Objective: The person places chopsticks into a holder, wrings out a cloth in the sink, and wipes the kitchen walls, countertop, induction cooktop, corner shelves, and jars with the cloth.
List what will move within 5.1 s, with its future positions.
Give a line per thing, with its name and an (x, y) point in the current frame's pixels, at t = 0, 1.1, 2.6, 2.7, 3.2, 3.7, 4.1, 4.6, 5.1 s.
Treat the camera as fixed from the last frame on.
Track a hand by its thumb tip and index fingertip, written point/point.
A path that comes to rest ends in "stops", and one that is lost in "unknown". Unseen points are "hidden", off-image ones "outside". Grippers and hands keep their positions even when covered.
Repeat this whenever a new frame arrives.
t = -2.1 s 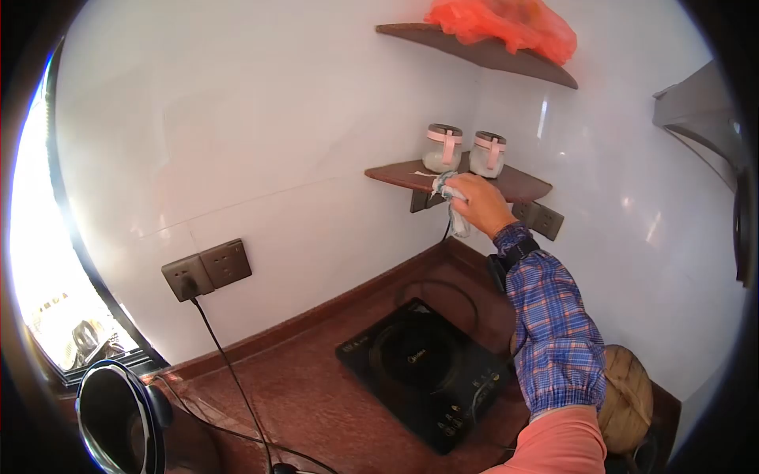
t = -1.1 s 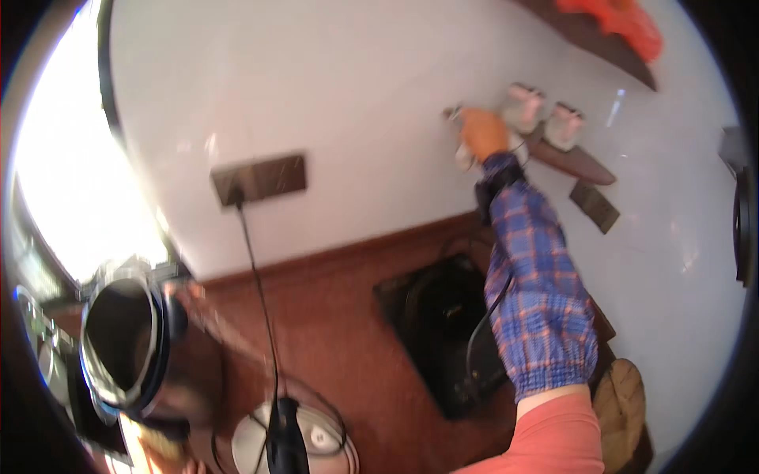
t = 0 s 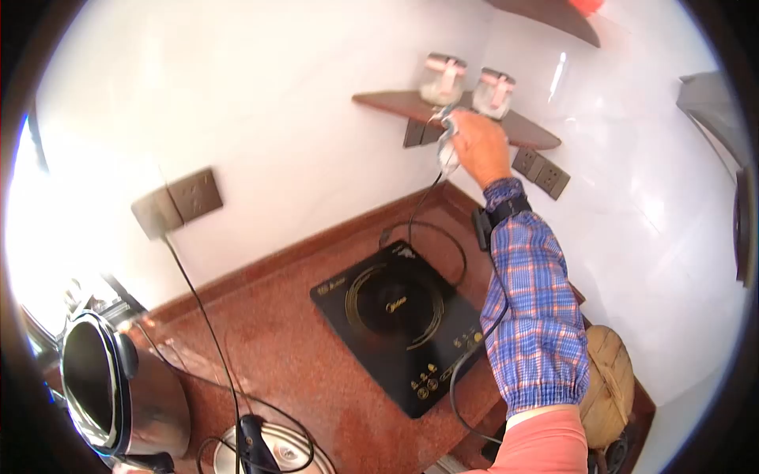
white cloth with blue trim: (447, 140) (529, 143) (422, 136) (442, 137) (498, 147) (521, 150) stops
glass jar with pink handle, off-white contents: (442, 79) (447, 80) (311, 273) (307, 273) (267, 279) (268, 298) (269, 305) stops
glass jar with pink handle, white contents: (493, 94) (493, 94) (493, 94) (493, 94) (493, 94) (493, 94) (493, 94) (493, 94) (471, 96)
left hand: outside/(165, 470) (445, 73)/(430, 76) (299, 286)/(299, 293) (298, 288)/(297, 294) (263, 301)/(265, 304) (265, 314)/(264, 317) (269, 329)/(267, 327) (497, 101)/(477, 97) (474, 77)/(462, 91)
right hand: (455, 135)/(455, 115) (532, 132)/(528, 131) (409, 118)/(398, 113) (435, 125)/(421, 113) (509, 133)/(499, 121) (526, 135)/(523, 133) (518, 133)/(514, 130) (521, 133)/(515, 128) (526, 128)/(535, 127)

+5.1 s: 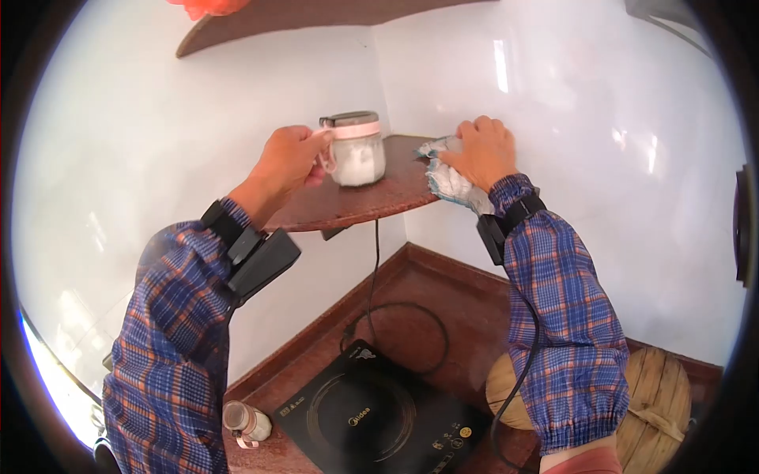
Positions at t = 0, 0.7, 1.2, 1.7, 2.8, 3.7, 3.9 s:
white cloth with blue trim: (451, 178) (360, 179) (406, 173) (327, 241) outside hidden hidden
glass jar with pink handle, white contents: (355, 149) (219, 196) (218, 197) (222, 197) outside hidden hidden
left hand: (333, 129)/(327, 153) (176, 193)/(185, 218) (177, 196)/(186, 218) (169, 204)/(185, 224) unknown
right hand: (449, 152)/(463, 144) (347, 175)/(348, 167) (414, 176)/(412, 173) (331, 203)/(320, 190) outside unknown

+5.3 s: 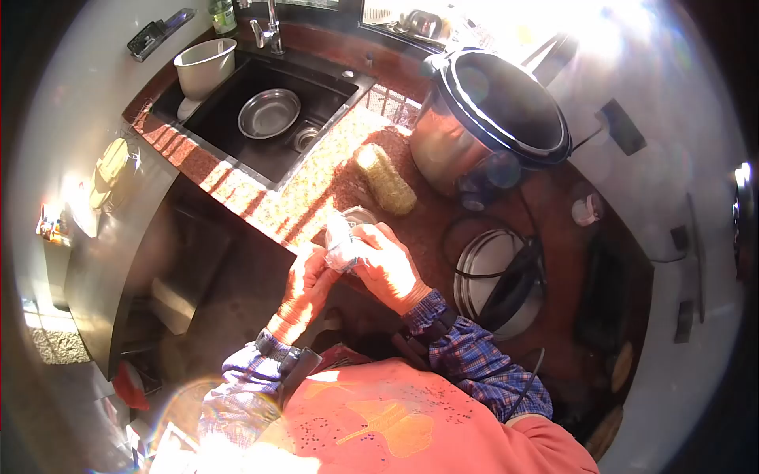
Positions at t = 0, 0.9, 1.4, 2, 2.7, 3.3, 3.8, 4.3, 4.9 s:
white cloth with blue trim: (340, 242) (373, 210) (424, 229) (409, 227) (599, 298) (562, 317) stops
glass jar with pink handle, white contents: (355, 228) (343, 218) (325, 206) (310, 187) (325, 195) stops
steel pressure cooker lid with dark handle: (499, 284) (499, 284) (499, 284) (499, 284) (499, 284) (499, 284) (500, 284) (509, 320) (519, 363)
black pressure cooker power cord: (486, 225) (486, 225) (486, 225) (486, 225) (486, 225) (486, 225) (492, 236) (528, 230) (569, 238)
left hand: (337, 267)/(341, 253) (323, 226)/(330, 234) (295, 214)/(304, 216) (286, 198)/(290, 208) (356, 256)/(351, 258) (471, 287)/(473, 274) (488, 263)/(485, 257) (521, 243)/(518, 238) (570, 276)/(571, 271)
right hand: (352, 261)/(346, 243) (363, 226)/(365, 211) (441, 205)/(437, 200) (430, 204)/(420, 203) (609, 294)/(612, 288) (573, 316)/(577, 313) (516, 289)/(545, 272) (533, 337)/(550, 320) (536, 391)/(556, 379)

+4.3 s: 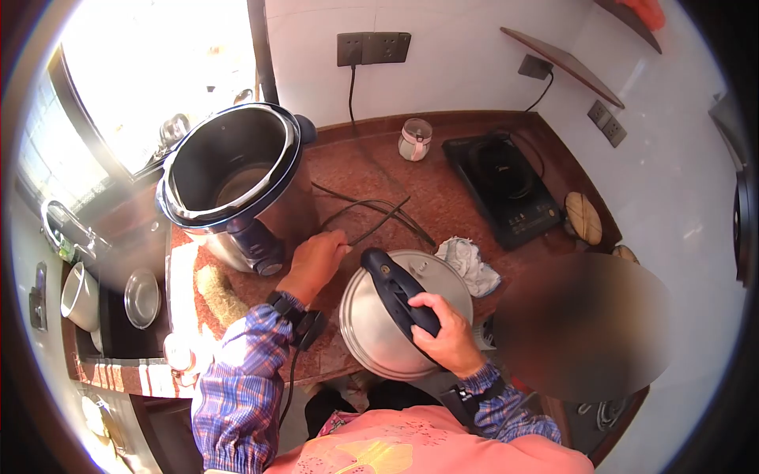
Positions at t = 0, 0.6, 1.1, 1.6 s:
steel pressure cooker lid with dark handle: (406, 313) (456, 334) (407, 322) (366, 289)
black pressure cooker power cord: (370, 213) (410, 183) (400, 194) (400, 194)
left hand: (348, 250)/(342, 247) (432, 221)/(432, 215) (285, 246)/(286, 231) (170, 231)/(143, 214)
right hand: (419, 326)/(419, 301) (478, 360)/(490, 333) (426, 345)/(430, 320) (374, 300)/(370, 276)

